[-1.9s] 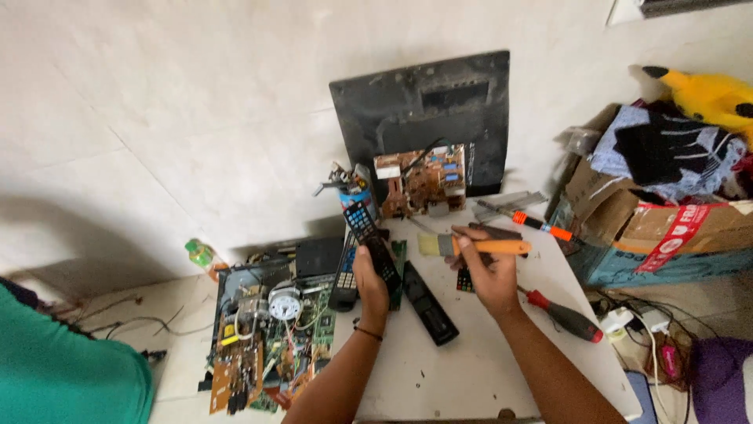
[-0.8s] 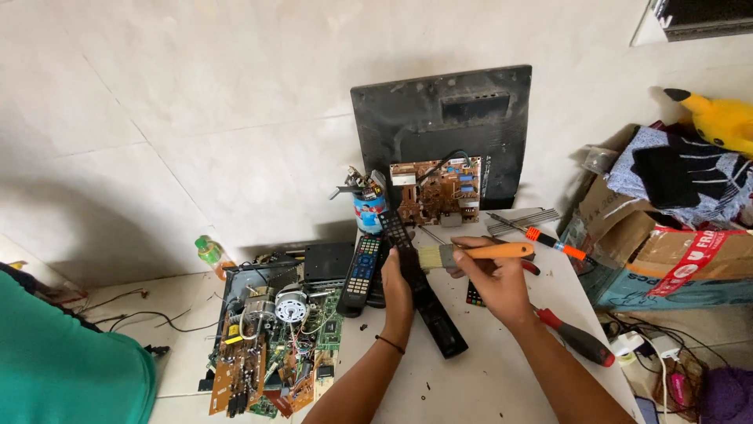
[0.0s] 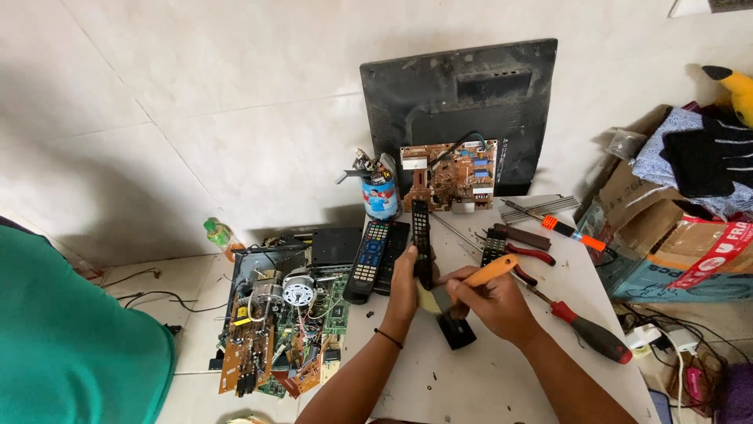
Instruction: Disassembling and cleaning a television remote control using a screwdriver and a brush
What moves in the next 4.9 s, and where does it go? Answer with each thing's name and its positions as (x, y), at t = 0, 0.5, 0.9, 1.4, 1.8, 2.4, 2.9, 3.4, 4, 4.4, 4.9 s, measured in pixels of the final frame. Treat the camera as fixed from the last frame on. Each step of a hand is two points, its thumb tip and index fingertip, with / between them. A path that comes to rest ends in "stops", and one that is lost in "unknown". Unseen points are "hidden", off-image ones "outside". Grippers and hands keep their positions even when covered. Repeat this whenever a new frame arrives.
orange-handled paintbrush: (471, 283) (470, 288) (474, 278) (485, 268) (500, 261) (474, 272) (483, 267) (502, 253) (503, 265) stops
black remote front shell with button holes: (422, 244) (427, 247) (430, 250) (436, 253) (432, 256) (459, 276) (459, 266) (453, 279) stops
black rubber keypad: (493, 251) (493, 251) (493, 251) (493, 251) (493, 251) (493, 251) (493, 251) (493, 251) (493, 251) (493, 251) (484, 282)
narrow green and brown remote circuit board: (412, 272) (412, 272) (412, 272) (412, 272) (412, 272) (412, 272) (424, 264) (421, 258) (410, 257) (424, 245) (416, 249)
left hand: (411, 251)/(408, 242) (412, 252)/(416, 246) (416, 251)/(417, 248) (424, 255)/(425, 248) (437, 251)/(439, 257) (392, 260)/(364, 236) (434, 277)/(422, 260) (421, 277)/(413, 261) (402, 263)/(405, 241) (408, 252)/(411, 230) (405, 264)/(408, 235)
right hand: (449, 285)/(441, 290) (455, 291)/(444, 280) (458, 280)/(448, 271) (474, 269)/(465, 256) (489, 247)/(478, 259) (459, 290)/(477, 296) (464, 278)/(477, 279) (494, 253)/(499, 251) (483, 265)/(486, 253) (468, 292)/(474, 266) (477, 297)/(474, 280)

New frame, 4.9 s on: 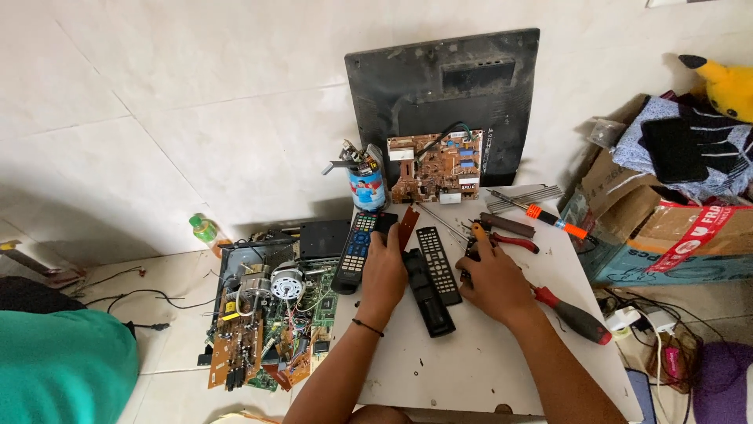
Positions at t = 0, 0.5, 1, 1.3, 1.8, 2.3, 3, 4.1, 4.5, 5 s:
orange-handled paintbrush: (489, 256) (490, 256) (491, 263) (492, 268) (493, 277) stops
black remote front shell with button holes: (439, 266) (439, 266) (439, 266) (439, 266) (438, 265) (439, 244) (428, 256) (425, 274) (421, 273) (405, 253)
black rubber keypad: (469, 264) (473, 261) (443, 258) (405, 254) (378, 238) (408, 266) (403, 265) (408, 274) (404, 273) (388, 258)
narrow green and brown remote circuit board: (402, 236) (402, 251) hidden hidden hidden hidden hidden hidden hidden (393, 282)
left hand: (394, 255)/(396, 225) (390, 258)/(392, 237) (454, 264)/(437, 223) (431, 247)/(431, 233) (390, 233)/(389, 225) (422, 240)/(413, 255) (417, 238)/(409, 237) (402, 232)/(410, 239) (394, 230)/(397, 229) (365, 229)/(361, 229)
right hand: (465, 285)/(462, 269) (473, 276)/(470, 267) (475, 246)/(476, 230) (473, 238)/(454, 237) (436, 294)/(456, 261) (440, 265)/(447, 237) (433, 269)/(422, 272) (436, 280)/(419, 282) (428, 285)/(412, 280) (435, 274)/(444, 253)

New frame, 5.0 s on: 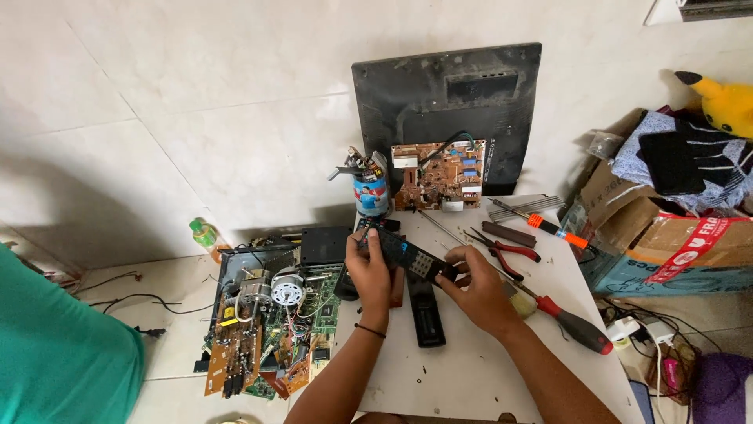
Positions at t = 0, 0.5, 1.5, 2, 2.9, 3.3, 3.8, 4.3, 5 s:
black remote front shell with button holes: (411, 257) (405, 267) (401, 267) (402, 263) (431, 250) (424, 247) (422, 249) stops
black rubber keypad: (405, 254) (400, 260) (396, 260) (396, 256) (426, 249) (419, 245) (416, 247) stops
left hand: (371, 232)/(366, 232) (367, 233)/(371, 230) (371, 236)/(375, 227) (385, 229)/(368, 211) (399, 236)/(391, 218) (389, 235)/(385, 218) (407, 233)/(372, 218) (397, 237)/(370, 220) (401, 234)/(369, 218)
right hand: (440, 277)/(449, 257) (440, 287)/(430, 278) (434, 292)/(431, 285) (434, 284)/(429, 267) (441, 279)/(454, 237) (441, 281)/(439, 255) (441, 282)/(441, 257) stops

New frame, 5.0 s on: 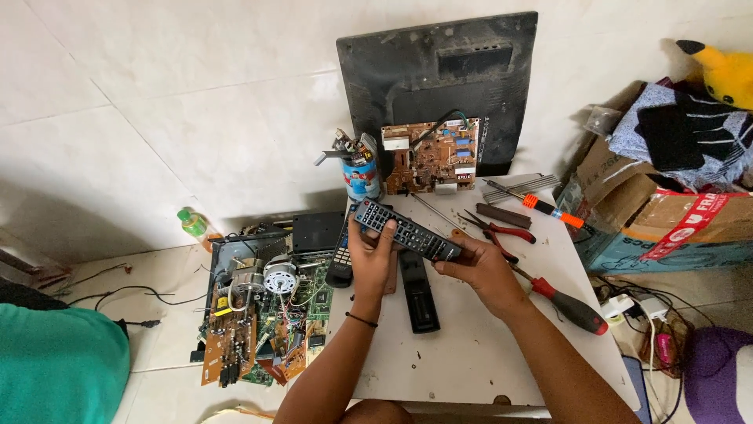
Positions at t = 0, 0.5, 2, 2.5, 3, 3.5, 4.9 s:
black remote front shell with button holes: (408, 232) (417, 243) (413, 246) (441, 268) (448, 273) (448, 267) (445, 278)
black rubber keypad: (404, 230) (411, 237) (474, 228) (434, 235) (440, 243) (442, 245) (437, 256)
left hand: (392, 219)/(359, 204) (400, 227)/(373, 205) (388, 222)/(389, 221) (422, 235)/(424, 222) (430, 242)/(422, 225) (431, 241)/(426, 229) (418, 234)/(424, 239)
right hand: (435, 266)/(437, 245) (445, 246)/(429, 250) (469, 221)/(465, 207) (450, 221)/(449, 213) (451, 224)/(445, 219) (447, 231)/(443, 223) (441, 231)/(430, 231)

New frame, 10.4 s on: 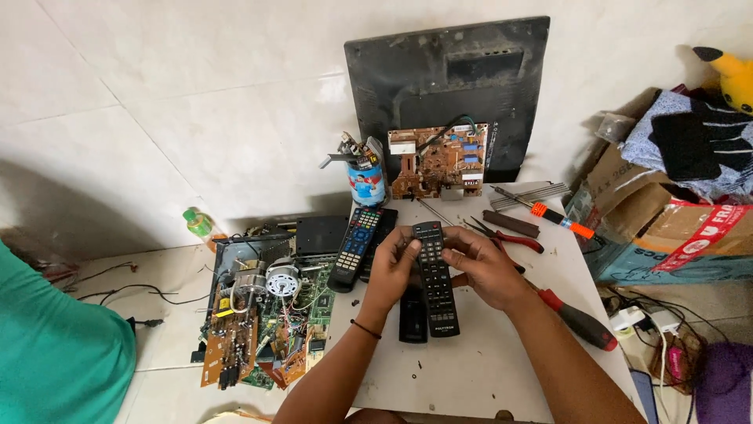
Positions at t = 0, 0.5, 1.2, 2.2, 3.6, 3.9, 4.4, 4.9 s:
left hand: (420, 232)/(423, 247) (419, 233)/(424, 244) (418, 230)/(424, 242) (418, 233)/(423, 243) (412, 233)/(414, 238) stops
right hand: (437, 247)/(429, 232) (439, 248)/(434, 236) (439, 245)/(431, 236) (434, 245)/(429, 236) (430, 256)/(427, 259) (429, 267)/(427, 259) (425, 266)/(421, 258) (419, 269)/(416, 259)

